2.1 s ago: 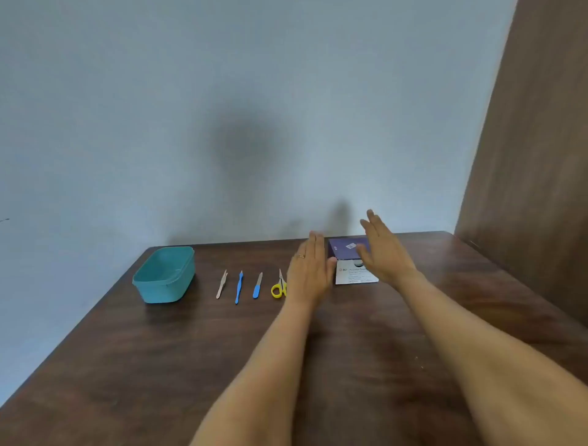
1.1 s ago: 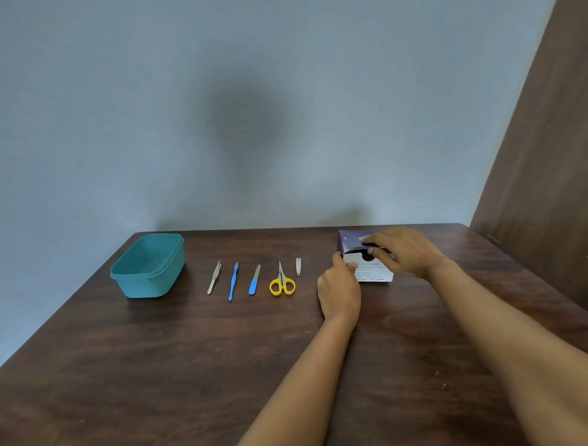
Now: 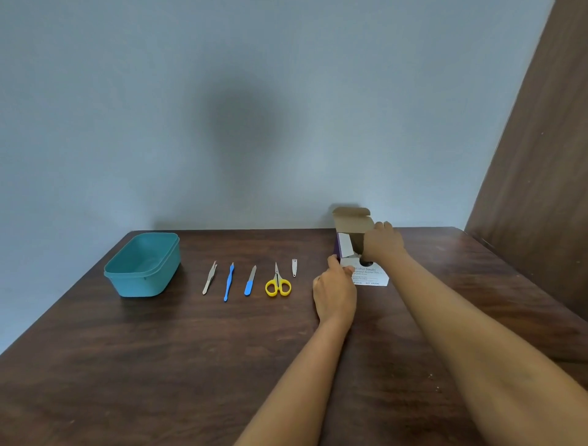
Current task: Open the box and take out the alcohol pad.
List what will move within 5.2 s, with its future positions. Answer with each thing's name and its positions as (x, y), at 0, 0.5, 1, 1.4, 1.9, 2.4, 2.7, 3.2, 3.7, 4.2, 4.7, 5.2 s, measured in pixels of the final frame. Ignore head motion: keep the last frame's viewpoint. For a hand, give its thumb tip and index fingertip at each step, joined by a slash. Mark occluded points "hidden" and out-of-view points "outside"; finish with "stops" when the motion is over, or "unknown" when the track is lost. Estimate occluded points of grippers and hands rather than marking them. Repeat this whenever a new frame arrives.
white printed sachet wrapper: hidden (360, 238) (358, 243) (316, 278) (303, 286) (305, 291) (312, 296) (314, 299) (319, 297) (323, 294) (314, 298) (318, 321)
left hand: (347, 263)/(337, 258) (346, 263)/(338, 259) (335, 254)/(340, 246) (316, 286)/(325, 286) (304, 295)/(302, 288) (310, 298)/(310, 288) (313, 302)/(317, 292) (313, 303)/(318, 293) (315, 299)/(316, 286) (314, 301)/(312, 284) (308, 301)/(308, 289) (301, 314)/(305, 296)
right hand: (366, 255)/(372, 240) (368, 229)/(376, 238) (371, 253)/(363, 260) (321, 289)/(320, 297) (314, 297)/(314, 284) (318, 297)/(319, 292) (320, 295)/(320, 300) (319, 301)/(316, 304) (328, 295)/(320, 298) (332, 291)/(323, 295) (323, 300)/(318, 301) (348, 284)/(351, 283)

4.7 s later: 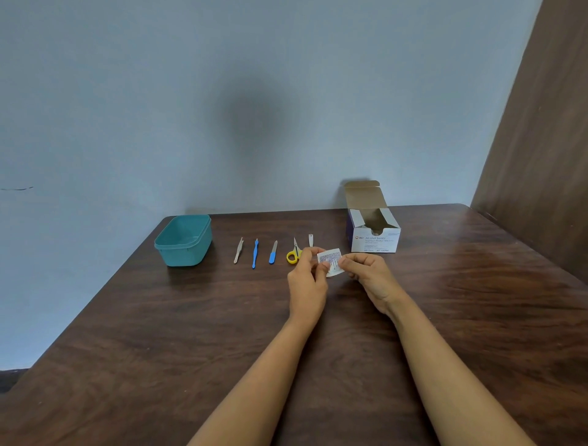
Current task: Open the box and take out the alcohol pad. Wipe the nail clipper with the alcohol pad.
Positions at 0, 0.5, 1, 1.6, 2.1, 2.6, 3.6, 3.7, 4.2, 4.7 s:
white printed sachet wrapper: (330, 262) (334, 284) (328, 289) stops
white alcohol pad: hidden (357, 245) (355, 243) (355, 244) (355, 243) (305, 268) (313, 271) (321, 266) (316, 269) (311, 272)
silver nail clipper: (311, 240) (311, 240) hidden hidden (322, 216) (287, 269) (297, 279) (304, 283) stops
left hand: (324, 262)/(324, 252) (319, 274)/(322, 261) (316, 230)/(305, 227) (310, 239)/(301, 229) (328, 221)/(332, 224) (297, 272)/(296, 267) (303, 287)/(307, 277) (309, 291)/(315, 282) (306, 286)/(313, 288) (310, 287)/(311, 300)
right hand: (337, 261)/(333, 262) (358, 248)/(361, 246) (355, 246)/(360, 243) (355, 246)/(360, 242) (354, 247)/(361, 245) (308, 270)/(311, 270) (315, 270)/(309, 275) (322, 265)/(316, 273) (309, 276)/(308, 274) (307, 278)/(304, 276)

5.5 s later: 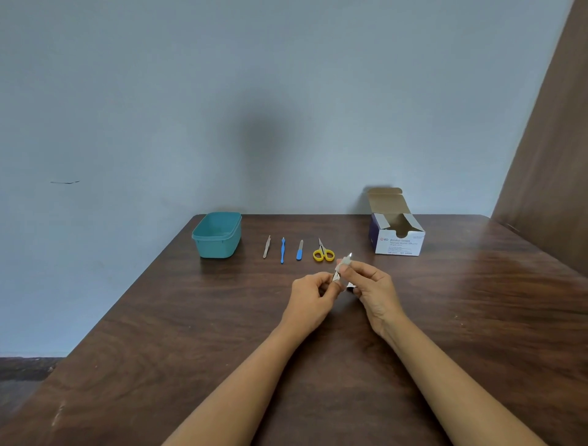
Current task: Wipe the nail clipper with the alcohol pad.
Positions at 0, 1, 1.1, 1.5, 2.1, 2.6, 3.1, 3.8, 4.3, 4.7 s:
right hand: (340, 267)/(338, 261) (333, 274)/(335, 267) (335, 273)/(337, 267) (338, 274)/(336, 268) (342, 269)/(338, 267) (343, 266)/(344, 267) (343, 265)/(348, 267) (338, 273)/(341, 269) stops

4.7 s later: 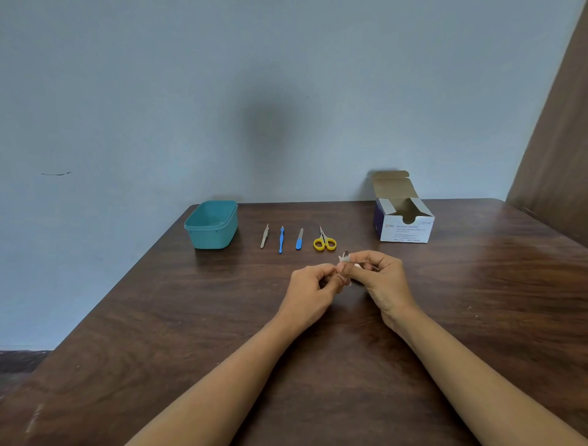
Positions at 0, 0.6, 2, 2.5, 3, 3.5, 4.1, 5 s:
white alcohol pad: (345, 261) (347, 260) (357, 251) (362, 249) (365, 246) (366, 246) (345, 252) (336, 257)
silver nail clipper: (342, 270) (343, 266) (350, 270) (352, 271) (354, 270) (356, 270) (336, 250) (341, 256)
left hand: (342, 272)/(348, 280) (346, 270)/(345, 284) (350, 275)/(351, 285) (350, 278)/(351, 289) (350, 278)/(352, 286) (352, 279)/(352, 287) (331, 256)/(343, 270) (338, 266)/(350, 276)
right hand: (335, 266)/(339, 259) (342, 262)/(339, 257) (351, 248)/(345, 252) (351, 247)/(355, 252) (357, 244)/(357, 249) (366, 236)/(350, 244) (347, 253)/(339, 253) (342, 260)/(338, 260)

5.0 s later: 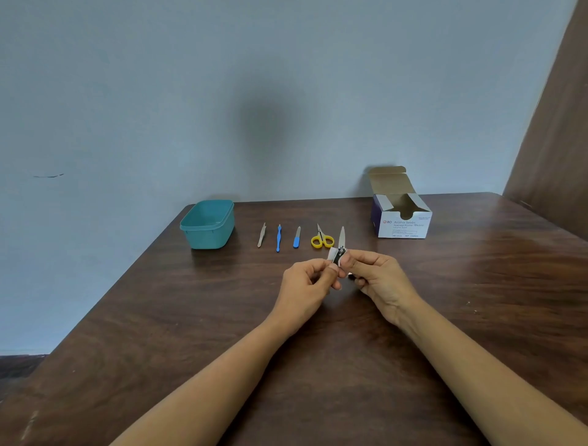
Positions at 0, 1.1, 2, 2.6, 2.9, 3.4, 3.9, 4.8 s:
white alcohol pad: (334, 255) (342, 259) (340, 249) (339, 253) (332, 258) (333, 258) (344, 249) (343, 256)
right hand: (340, 258)/(336, 258) (341, 256)/(342, 257) (342, 253)/(343, 248) (341, 253)/(339, 251) (337, 263)/(332, 262) (336, 261)/(335, 259) (346, 246)/(345, 245) (346, 250)/(343, 245)

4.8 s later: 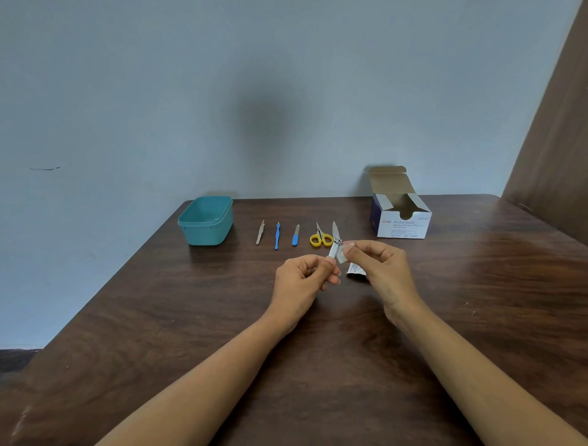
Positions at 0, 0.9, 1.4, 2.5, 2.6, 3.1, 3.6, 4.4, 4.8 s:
silver nail clipper: (334, 247) (336, 248) (337, 249) (339, 253) (339, 251) (340, 254) (339, 254) (342, 257) (338, 252)
left hand: (331, 257)/(339, 269) (332, 257)/(339, 271) (332, 257)/(340, 273) (336, 261)/(342, 276) (335, 261)/(341, 276) (336, 265)/(340, 279) stops
right hand: (346, 248)/(343, 243) (346, 249)/(347, 248) (348, 249)/(352, 243) (345, 258)/(362, 254) (340, 259)/(359, 254) (339, 262)/(356, 257) (336, 264)/(357, 259) (344, 251)/(368, 253) (336, 262)/(356, 258)

